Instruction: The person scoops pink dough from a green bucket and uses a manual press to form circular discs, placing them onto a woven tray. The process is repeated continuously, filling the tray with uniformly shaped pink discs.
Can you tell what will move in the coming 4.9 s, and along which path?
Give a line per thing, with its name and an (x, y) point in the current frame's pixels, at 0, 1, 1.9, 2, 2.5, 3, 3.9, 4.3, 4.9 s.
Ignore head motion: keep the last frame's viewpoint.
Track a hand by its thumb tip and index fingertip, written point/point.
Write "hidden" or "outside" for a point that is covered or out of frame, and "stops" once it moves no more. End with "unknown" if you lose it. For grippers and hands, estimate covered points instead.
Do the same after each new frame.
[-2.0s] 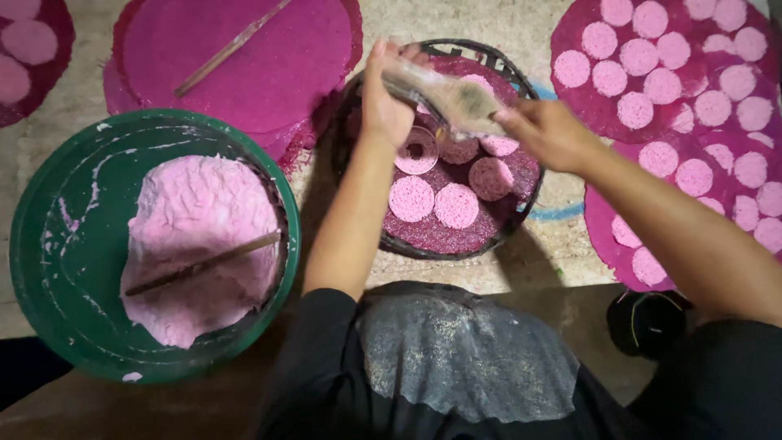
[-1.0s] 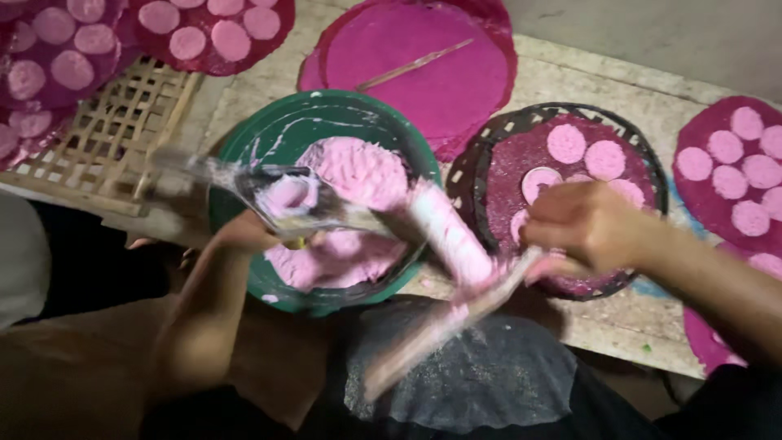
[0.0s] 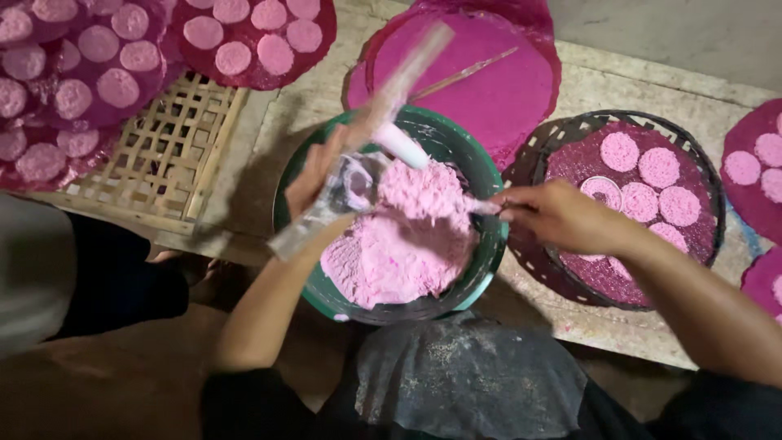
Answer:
wooden dough press: (357, 171) (386, 139) (421, 168) (414, 178) (386, 174) (535, 197) (745, 179) (659, 174) (644, 162)
dough-covered wooden spatula: (470, 205) (434, 148) (455, 186) (445, 200) (438, 201) (426, 220) (409, 246) stops
left hand: (378, 177)/(342, 131) (391, 147)/(380, 112) (425, 185)/(417, 128) (431, 198)/(434, 148) (397, 190)/(384, 133) (481, 258)/(490, 255) (714, 203)/(743, 162) (590, 101)/(618, 104) (589, 83)/(621, 91)
right hand: (500, 221)/(487, 210) (472, 196)/(462, 157) (478, 199)/(474, 186) (467, 212)/(462, 192) (477, 222)/(468, 199) (638, 199)/(566, 126) outside/(709, 227) (696, 202)/(668, 242) (676, 197)/(653, 224)

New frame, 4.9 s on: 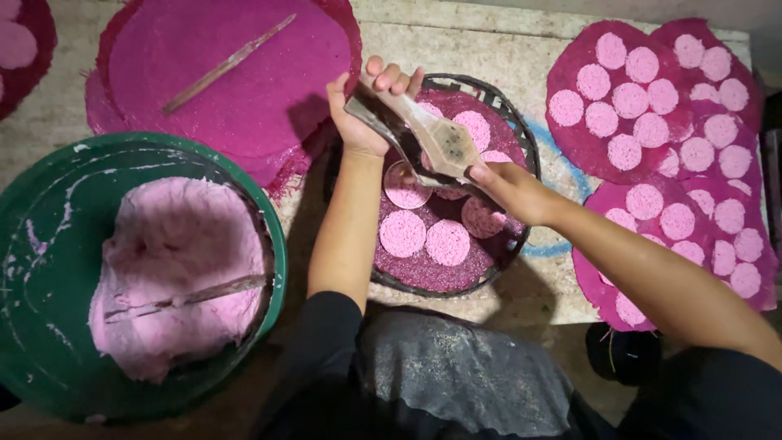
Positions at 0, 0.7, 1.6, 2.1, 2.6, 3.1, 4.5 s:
wooden dough press: (434, 141) (486, 147) (578, 199) (591, 210) (585, 208) (579, 216) (382, 167)
white ring mold: (407, 185) (409, 183) (408, 181) (370, 146) (370, 182) (380, 200) (383, 198)
left hand: (341, 64)/(374, 70) (391, 192)/(390, 171) (417, 203)/(391, 145) (387, 156)/(334, 95) (346, 207)/(327, 180) (393, 234)/(367, 157) (247, 122)/(288, 127)
right hand: (477, 169)/(475, 193) (520, 205)/(488, 190) (582, 263)/(536, 220) (594, 273)/(553, 228) (590, 271)/(547, 228) (586, 278)/(548, 228) (426, 175)/(444, 200)

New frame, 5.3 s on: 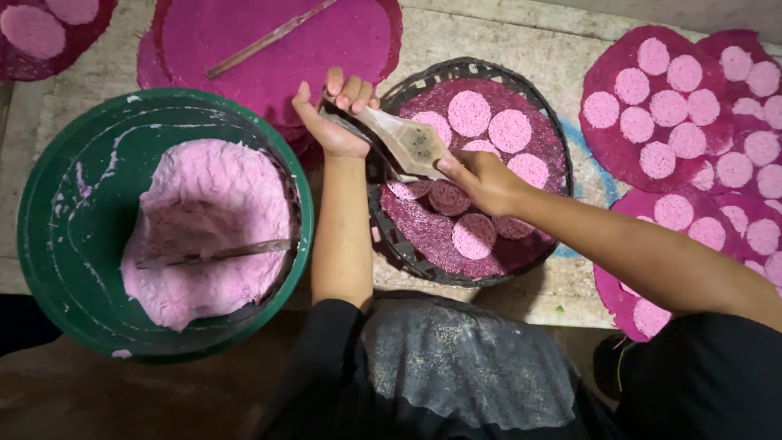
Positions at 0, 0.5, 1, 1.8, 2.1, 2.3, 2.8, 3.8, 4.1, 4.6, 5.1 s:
wooden dough press: (406, 142) (416, 138) (428, 137) (525, 156) (536, 172) (539, 179) (547, 186) (320, 62) (278, 72) (284, 74) (284, 74)
white ring mold: (408, 180) (408, 180) (408, 180) (408, 175) (407, 174) (408, 174) (407, 174) (355, 263) (339, 259) stops
left hand: (297, 75)/(332, 89) (313, 71)/(345, 84) (353, 103)/(395, 117) (403, 206)/(393, 193) (400, 192)/(396, 192) (398, 188)/(402, 183) (390, 205)/(407, 191) (368, 283)/(337, 224) (357, 273)/(344, 230) (402, 129)/(400, 105) (408, 113)/(399, 101)
right hand: (441, 164)/(447, 170) (454, 152)/(461, 169) (464, 156)/(467, 173) (547, 212)/(508, 199) (554, 230)/(516, 206) (555, 235)/(520, 207) (560, 240)/(526, 214) (322, 114)/(356, 82) (285, 110)/(293, 73) (552, 206)/(563, 197) (552, 191)/(558, 192)

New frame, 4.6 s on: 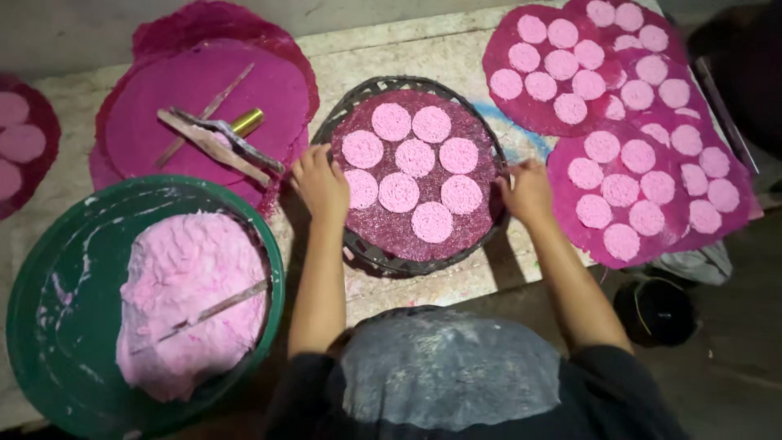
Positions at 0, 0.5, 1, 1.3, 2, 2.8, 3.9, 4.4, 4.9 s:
dark magenta mesh sheet with dough discs: (413, 175) (411, 172) (397, 171) (399, 171) (387, 174) (545, 140) (572, 146) stops
left hand: (338, 153)/(329, 134) (339, 139)/(328, 132) (320, 135)/(314, 134) (326, 135)/(319, 133) (321, 136)/(326, 128) (510, 95)/(522, 66) (339, 271)/(330, 249) (264, 325)/(285, 290) (264, 149)/(270, 143)
right hand: (494, 176)/(500, 166) (487, 163)/(493, 162) (481, 167)/(493, 159) (481, 169)/(484, 164) (473, 165)/(474, 160) (654, 105)/(655, 103) (253, 167)/(254, 132) (279, 106)/(298, 88) (261, 96)/(296, 70)

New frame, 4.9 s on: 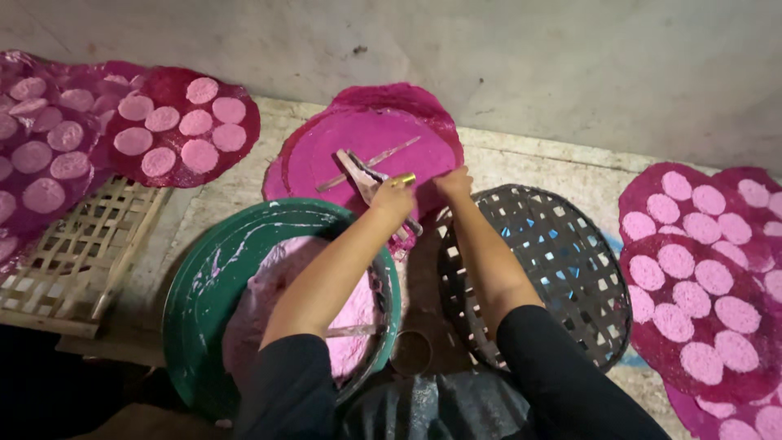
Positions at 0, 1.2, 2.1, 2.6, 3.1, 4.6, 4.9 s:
wooden dough press: (373, 186) (528, 213) (682, 328) (630, 293) (661, 317) (198, 293) (191, 294)
dough-covered wooden spatula: (352, 330) (352, 330) (352, 330) (352, 330) (352, 330) (299, 339) (294, 293)
thin wooden stick: (371, 161) hidden (437, 167) (390, 180) stops
white ring mold: (409, 352) (409, 352) (409, 352) (410, 354) (501, 308) stops
bright pink mesh sheet: (369, 161) (544, 285) (545, 278) stops
left hand: (404, 208)/(409, 204) (543, 211)/(527, 165) (439, 177)/(428, 152) (410, 345)/(413, 323) (480, 297)/(474, 292) (223, 321)/(224, 322) (214, 306)/(189, 284)
right hand: (424, 166)/(460, 156) (596, 335)/(628, 310) (639, 376)/(645, 360) (611, 346)/(594, 341) (637, 368)/(617, 362) (335, 344)/(327, 308) (329, 295)/(329, 287)

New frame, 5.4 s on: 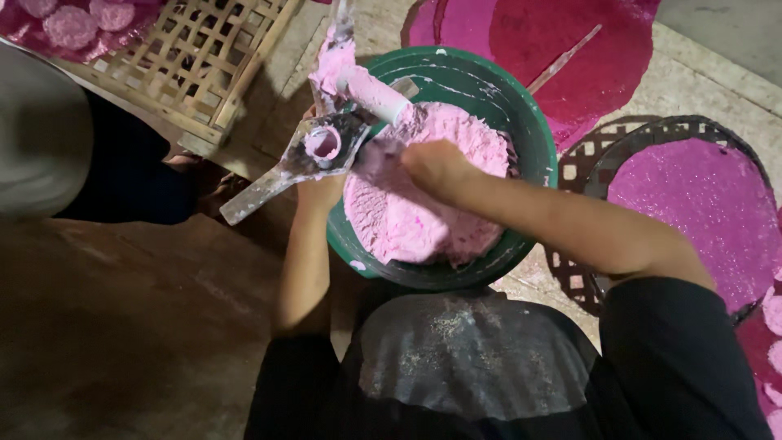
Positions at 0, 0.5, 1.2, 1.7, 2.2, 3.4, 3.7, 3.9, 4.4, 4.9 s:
wooden dough press: (325, 128) (335, 121) (455, 161) (432, 94) (440, 90) (436, 106) (434, 84) (423, 72) (436, 118) (436, 75)
dough-covered wooden spatula: (385, 149) (431, 228) (507, 185) (472, 175) (514, 177) (516, 127) (463, 162) (467, 161) (571, 59) (533, 78)
left hand: (354, 141)/(331, 107) (362, 136)/(334, 91) (468, 175)/(465, 127) (442, 122)/(410, 57) (432, 107)/(418, 41) (455, 127)/(455, 82) (436, 108)/(410, 40) (435, 117)/(434, 77) (428, 168)/(440, 135) (446, 136)/(455, 118)
right hand: (413, 168)/(417, 168) (481, 249)/(457, 231) (543, 214)/(534, 193) (512, 212)/(508, 179) (542, 197)/(529, 171) (568, 180)/(570, 148) (497, 196)/(496, 177) (495, 189)/(493, 173) (630, 111)/(627, 66) (538, 137)/(534, 103)

